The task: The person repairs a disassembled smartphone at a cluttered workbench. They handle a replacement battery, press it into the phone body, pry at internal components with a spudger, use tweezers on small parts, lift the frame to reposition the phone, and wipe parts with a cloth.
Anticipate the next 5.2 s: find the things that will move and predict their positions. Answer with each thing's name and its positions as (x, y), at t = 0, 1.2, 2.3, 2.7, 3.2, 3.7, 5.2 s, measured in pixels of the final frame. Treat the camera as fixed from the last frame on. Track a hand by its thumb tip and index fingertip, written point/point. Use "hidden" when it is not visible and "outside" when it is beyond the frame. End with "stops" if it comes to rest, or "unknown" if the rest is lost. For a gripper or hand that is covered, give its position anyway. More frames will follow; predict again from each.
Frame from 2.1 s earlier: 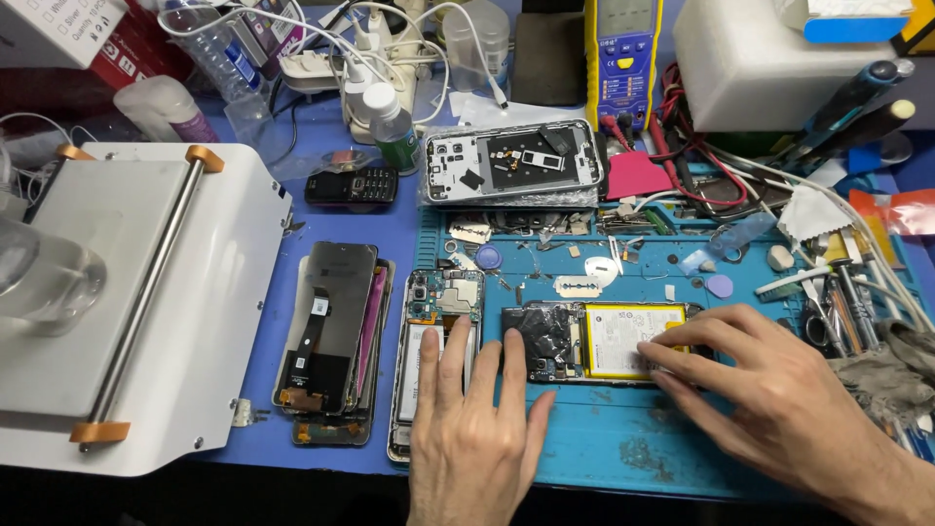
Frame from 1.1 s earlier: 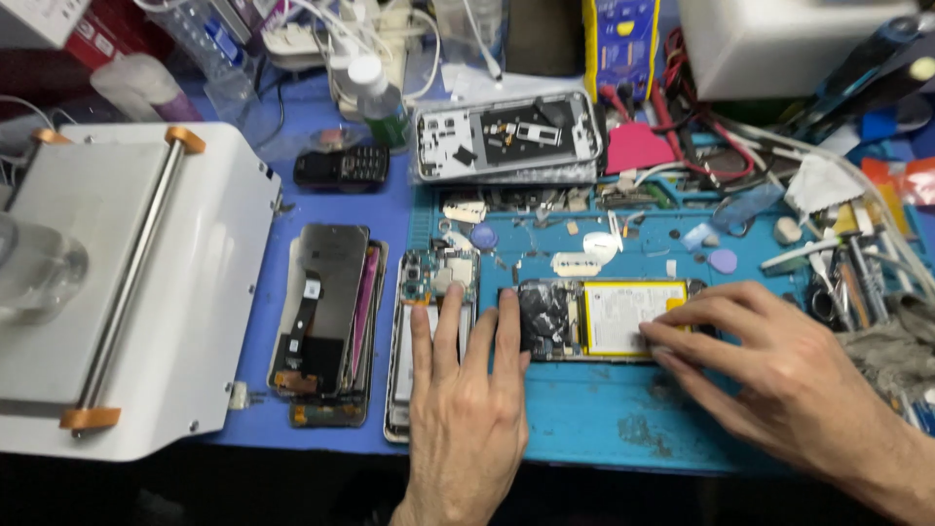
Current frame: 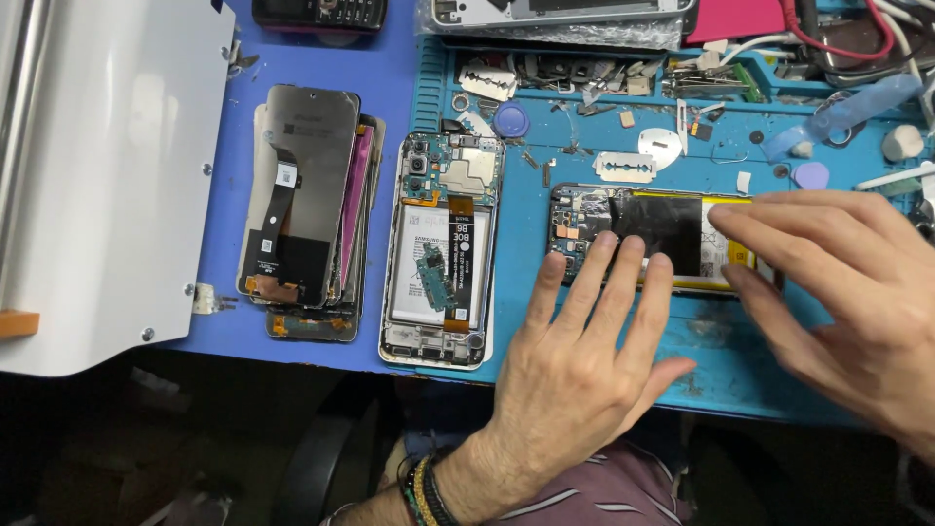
black graphite film flap: (662, 234) (680, 220) (676, 207) (670, 225) (662, 235) stops
left hand: (688, 362)/(662, 260) (687, 352)/(657, 288) (675, 359)/(656, 318) (593, 327)/(525, 245) (617, 331)/(547, 233) (605, 365)/(532, 237) (608, 353)/(546, 227)
right hand: (744, 278)/(713, 216) (670, 299)/(619, 215) (677, 297)/(614, 216) (675, 291)/(606, 219) (656, 301)/(599, 230) (648, 297)/(592, 226) (633, 316)/(599, 235)

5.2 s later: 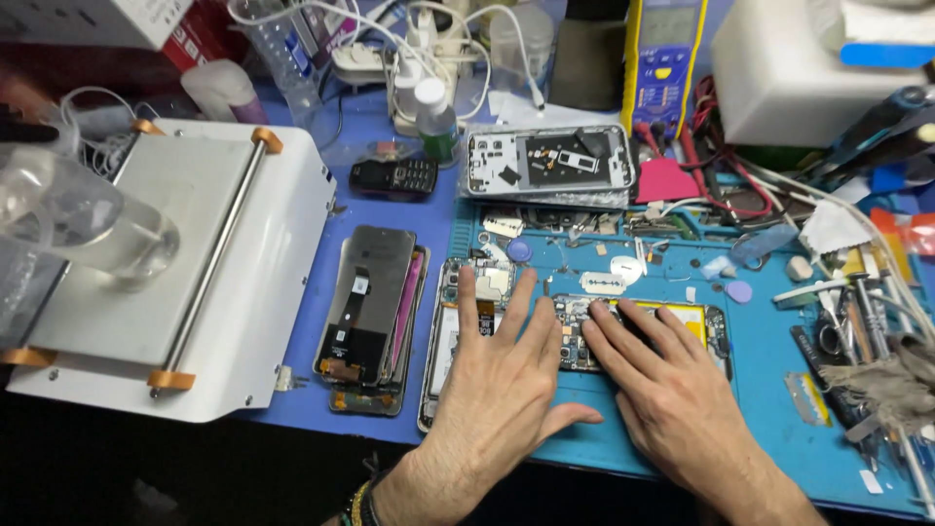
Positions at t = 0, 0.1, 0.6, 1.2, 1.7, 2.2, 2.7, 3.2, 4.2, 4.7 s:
small black plastic piece: (510, 175) (510, 175) (510, 175) (510, 175) (512, 170) (510, 171) (510, 169) (510, 167) (512, 164) (518, 154)
left hand: (600, 419)/(548, 317) (595, 415)/(551, 317) (483, 190)/(478, 187) (496, 162)/(493, 154) (500, 179)/(510, 157) (498, 182)/(501, 167) (501, 179)/(504, 163) (498, 173)/(503, 167) (499, 175)/(512, 160) (502, 158)/(519, 155)

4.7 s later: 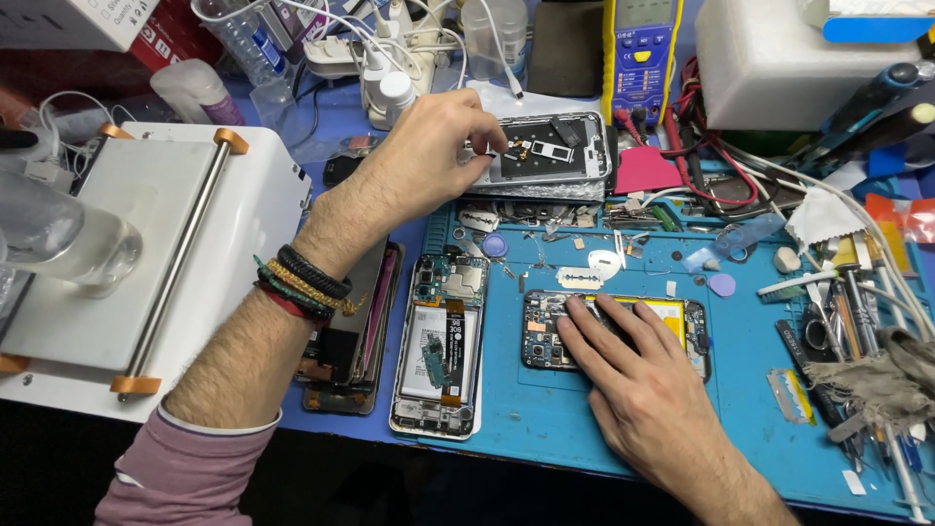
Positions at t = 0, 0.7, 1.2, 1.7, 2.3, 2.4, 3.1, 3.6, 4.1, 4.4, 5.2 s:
small black plastic piece: (492, 153) (495, 148) (542, 134) (550, 131) (551, 138) (552, 139) (546, 150) stops
left hand: (481, 158)/(497, 154) (485, 145)/(497, 136) (531, 148)/(545, 131) (532, 130)/(554, 124) (534, 144)/(544, 133) (534, 145)/(544, 134) (502, 153)/(507, 63) (491, 194)/(505, 100) (487, 185)/(497, 119) (488, 189)/(492, 139) (493, 189)/(497, 145)

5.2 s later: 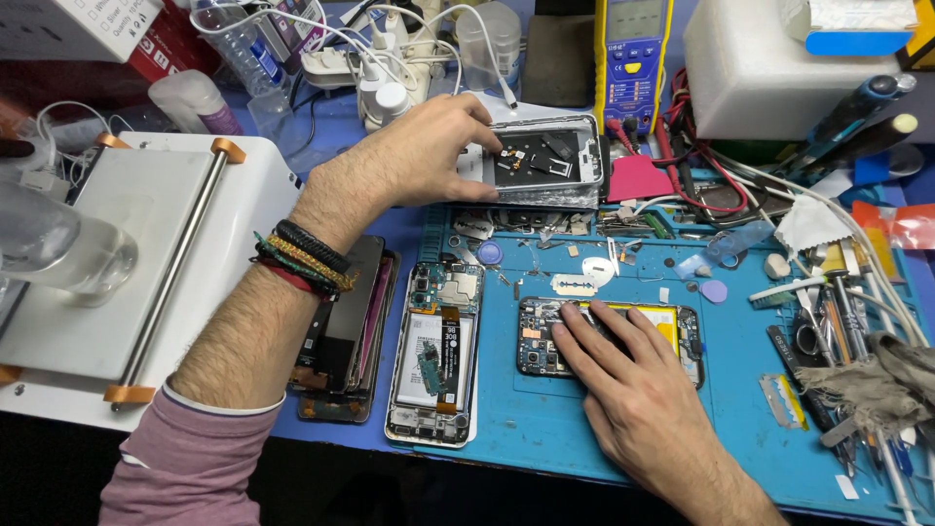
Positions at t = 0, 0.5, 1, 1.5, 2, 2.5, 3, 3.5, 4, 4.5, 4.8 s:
silver phone mid-frame: (520, 155) (521, 151) (522, 150) (522, 150) (519, 146) (518, 141) (514, 135) (512, 134) (512, 147) (513, 135) (535, 125)
left hand: (489, 197)/(492, 155) (490, 195)/(484, 158) (490, 197)/(485, 164) (486, 194)/(484, 169) (484, 194)/(484, 173) (482, 195)/(481, 175) (480, 194)/(482, 173) (484, 190)/(480, 178) (475, 191)/(479, 174) (467, 184)/(482, 162) (484, 176)/(509, 136)

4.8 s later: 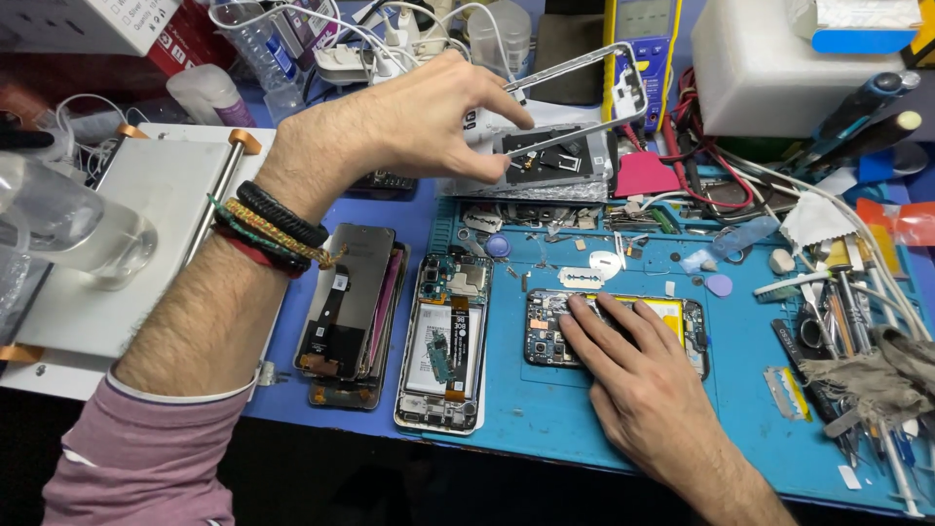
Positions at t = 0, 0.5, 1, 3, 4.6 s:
silver phone mid-frame: (549, 105) (573, 141) (606, 275) (657, 315) (623, 352)
black graphite film flap: (618, 324) (622, 321) (606, 345) stops
left hand: (494, 161)/(519, 122) (500, 191)/(568, 61) (522, 321)/(590, 174) (527, 308)/(541, 287) (539, 391)/(522, 298)
right hand: (600, 387)/(563, 318) (600, 389)/(565, 326) (750, 364)/(749, 309) (923, 368)/(838, 308) (731, 417)/(683, 312)

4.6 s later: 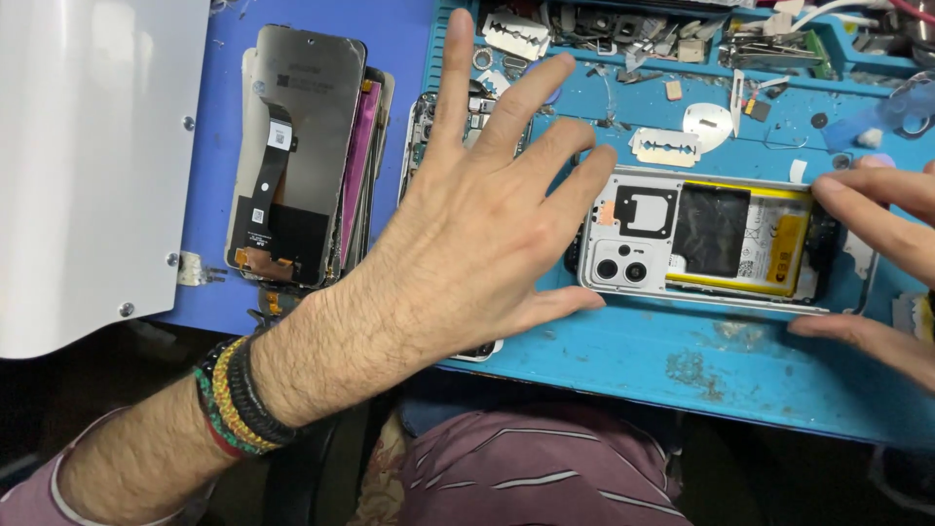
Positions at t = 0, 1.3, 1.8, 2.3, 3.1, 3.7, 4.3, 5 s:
silver phone mid-frame: (726, 243) (707, 244) (714, 244) (719, 244) (875, 304) (757, 123) outside outside
left hand: (598, 292)/(606, 152) (589, 277)/(579, 169) (637, 299)/(668, 139) (584, 302)/(608, 146) (660, 248)/(711, 208) (642, 235)/outside outside outside

